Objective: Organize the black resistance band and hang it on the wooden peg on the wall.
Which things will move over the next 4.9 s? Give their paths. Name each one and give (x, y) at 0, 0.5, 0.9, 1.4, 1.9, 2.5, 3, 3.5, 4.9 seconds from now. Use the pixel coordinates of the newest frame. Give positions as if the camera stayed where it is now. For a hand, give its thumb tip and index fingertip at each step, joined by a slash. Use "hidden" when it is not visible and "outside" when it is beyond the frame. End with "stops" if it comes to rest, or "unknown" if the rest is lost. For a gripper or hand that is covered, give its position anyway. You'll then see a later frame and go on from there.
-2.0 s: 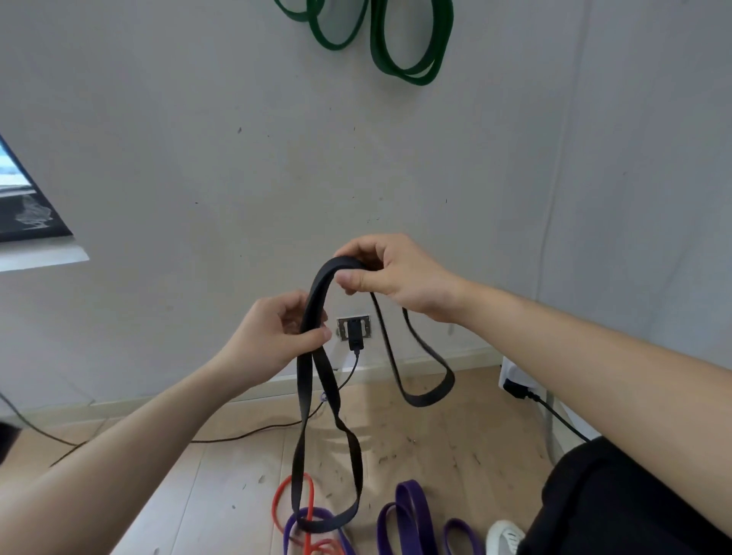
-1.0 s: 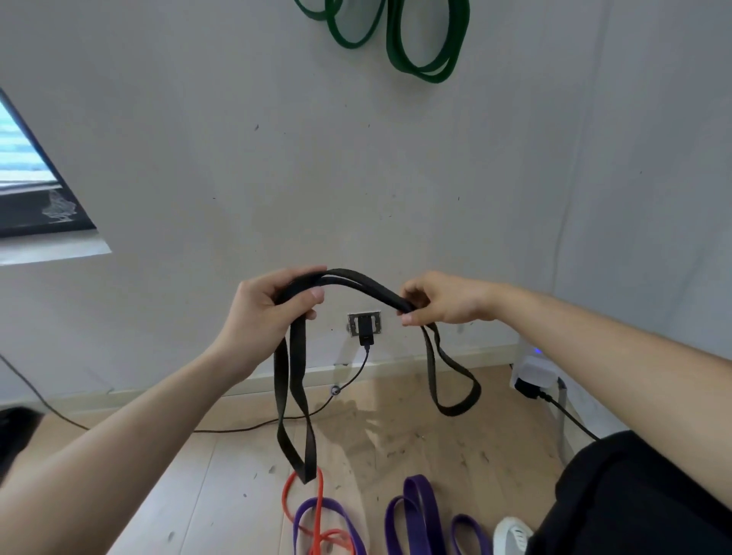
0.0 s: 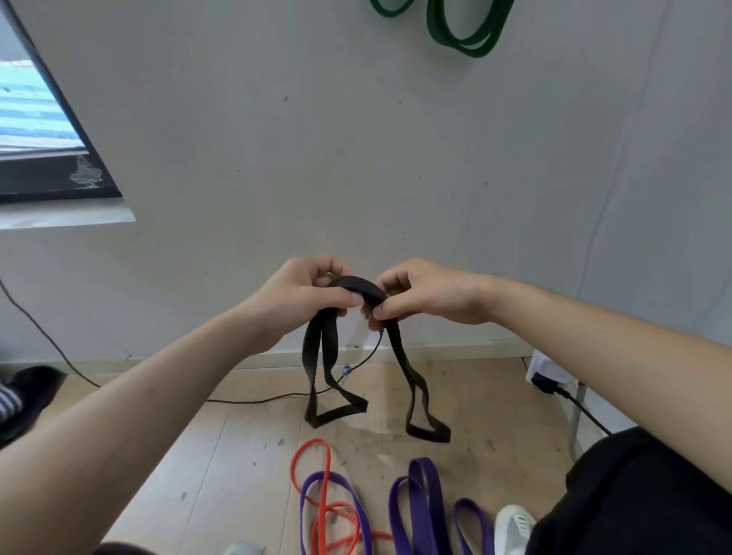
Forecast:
black resistance band: (358, 288) (351, 335) (352, 271) (369, 269) (343, 328) (368, 269) (366, 295) (358, 300) (376, 283)
left hand: (356, 301)/(353, 293) (371, 316)/(355, 295) (353, 312)/(339, 296) (369, 294)/(353, 281) (364, 302)/(356, 276) (349, 287)/(352, 266) (353, 295)/(351, 285) (340, 284)/(328, 274) (354, 289)/(362, 277)
right hand: (374, 316)/(366, 313) (370, 277)/(374, 284) (405, 229)/(406, 240) (399, 304)/(388, 288) (373, 272)/(366, 269) (393, 275)/(382, 261) (379, 274)/(372, 262) (377, 266)/(364, 253) (380, 322)/(364, 297)

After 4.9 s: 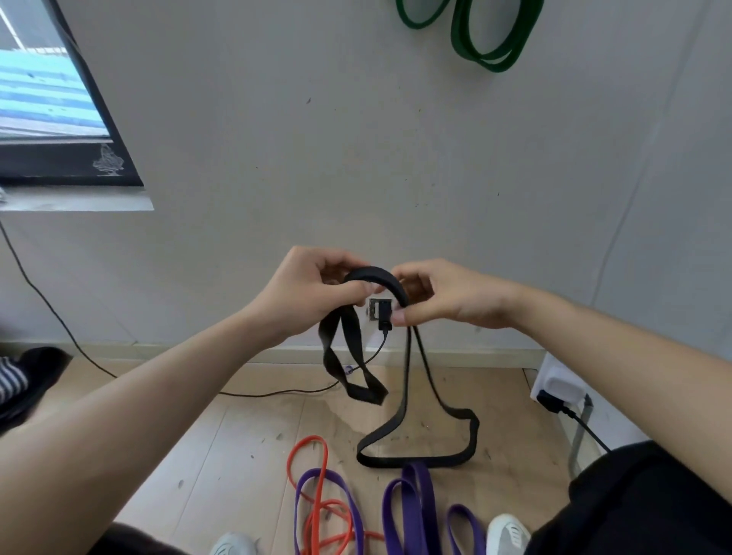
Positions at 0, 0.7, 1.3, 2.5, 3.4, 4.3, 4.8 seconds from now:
black resistance band: (389, 284) (408, 254) (464, 290) (480, 279) (459, 291) (402, 298) (389, 235)
left hand: (367, 288)/(375, 277) (362, 286)/(365, 260) (348, 353)/(355, 344) (333, 296)/(338, 279) (340, 333)/(343, 306) (351, 232)/(357, 238) (341, 306)/(335, 289)
right hand: (390, 322)/(375, 296) (420, 249)/(410, 248) (440, 230)/(431, 236) (455, 222)/(456, 236) (431, 245)/(419, 245) (406, 356)/(405, 350) (427, 269)/(421, 252)

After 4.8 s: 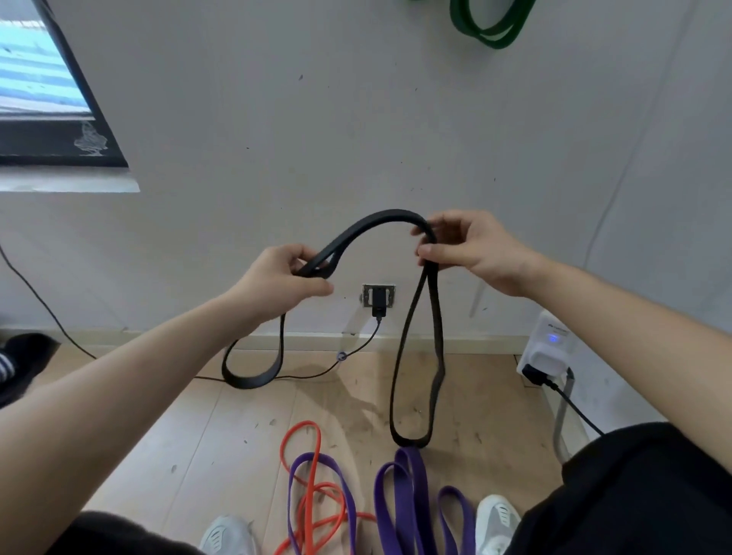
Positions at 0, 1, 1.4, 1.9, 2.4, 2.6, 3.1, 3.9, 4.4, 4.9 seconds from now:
black resistance band: (383, 217) (387, 242) (387, 300) (370, 274) (376, 282) (372, 270) (360, 317) (372, 258) (384, 234) (365, 249)
left hand: (334, 290)/(328, 274) (372, 248)/(372, 244) (357, 254)/(359, 247) (413, 292)/(405, 267) (393, 309)/(389, 306) (383, 300)/(382, 292) (382, 293)/(383, 283) (392, 289)/(389, 285) (371, 263)/(373, 254) (379, 265)/(374, 259)
right hand: (422, 253)/(416, 236) (397, 284)/(390, 267) (393, 241)/(383, 214) (388, 213)/(380, 197) (463, 165)/(453, 149) (483, 177)/(469, 160) (419, 279)/(407, 247) (391, 235)/(385, 228) (429, 237)/(424, 234) (374, 269)/(366, 248)

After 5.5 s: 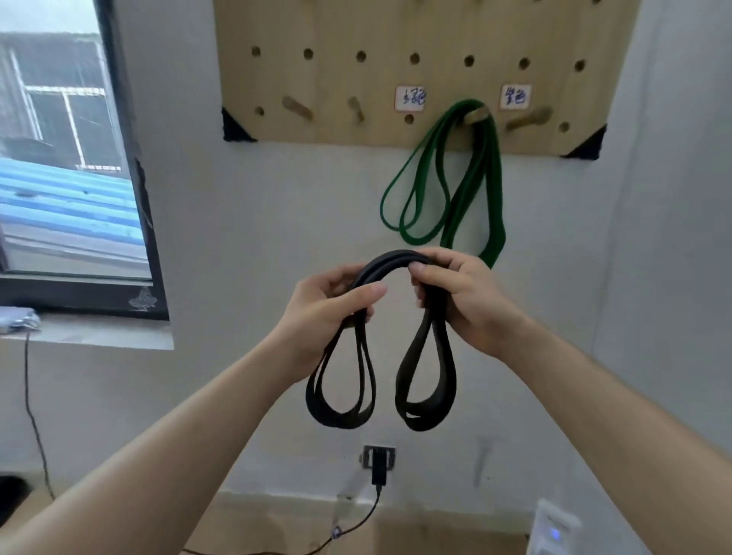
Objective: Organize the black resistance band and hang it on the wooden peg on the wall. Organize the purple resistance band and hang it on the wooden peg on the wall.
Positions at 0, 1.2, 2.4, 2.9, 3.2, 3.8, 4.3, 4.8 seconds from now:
black resistance band: (391, 261) (372, 152) (371, 260) stops
left hand: (382, 291)/(383, 277) (346, 131)/(334, 107) (336, 495)/(349, 491) outside outside outside (369, 511)/(361, 486) (344, 392)/(335, 386)
right hand: (409, 272)/(398, 266) (368, 114)/(359, 91) (400, 465)/(394, 454) outside outside outside (416, 511)/(414, 497) (332, 548)/(332, 539)

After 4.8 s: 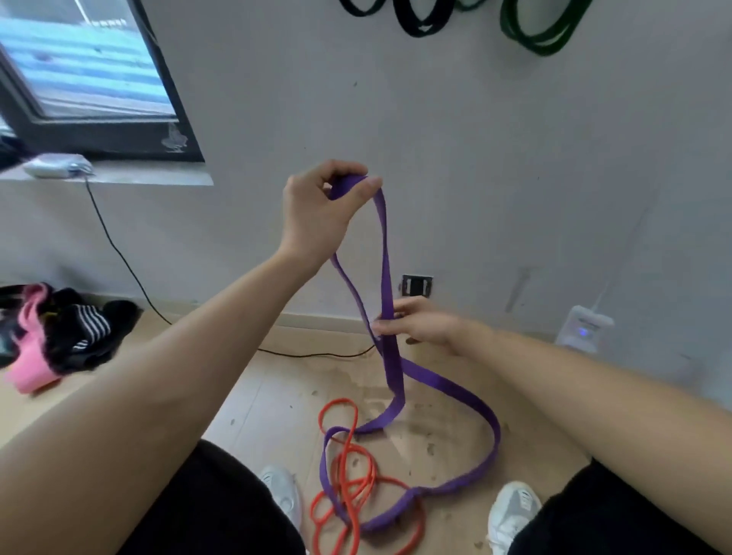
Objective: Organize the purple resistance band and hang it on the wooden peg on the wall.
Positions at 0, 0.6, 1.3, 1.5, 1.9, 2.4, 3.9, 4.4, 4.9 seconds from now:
purple resistance band: (393, 366) (346, 380) (384, 346) (414, 339) (424, 315) (432, 279) (400, 306) (387, 288) (394, 301)
left hand: (375, 180)/(366, 178) (258, 185)/(252, 188) (298, 297)/(299, 299) (320, 307)/(331, 307) (431, 265)/(422, 237) (452, 230)/(463, 221) (412, 284)/(403, 270) (387, 266)/(387, 253) (406, 258)/(411, 236)
right hand: (370, 326)/(371, 323) (361, 351)/(369, 336) (398, 221)/(411, 227) (417, 205)/(428, 210) (443, 183)/(438, 172) (499, 136)/(485, 131) (459, 184)/(452, 184) (477, 226)/(476, 227) (413, 271)/(409, 225)

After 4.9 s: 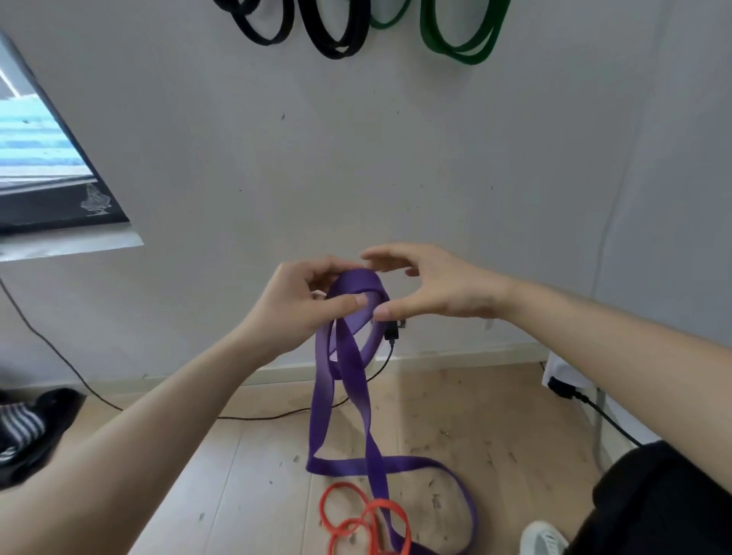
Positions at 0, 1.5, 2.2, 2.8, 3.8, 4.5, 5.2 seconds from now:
purple resistance band: (349, 366) (329, 321) (349, 350) (377, 269) (364, 373) (366, 303) (380, 345)
left hand: (364, 299)/(366, 273) (322, 229)/(316, 209) (368, 287)/(361, 256) (381, 321)/(374, 298) (383, 311)/(382, 293) (380, 338)/(374, 315) (386, 306)/(392, 277)
right hand: (374, 313)/(363, 260) (426, 259)/(418, 249) (369, 262)/(361, 248) (452, 159)/(446, 153) (391, 326)/(375, 291) (413, 234)/(414, 209) (417, 340)/(393, 311)

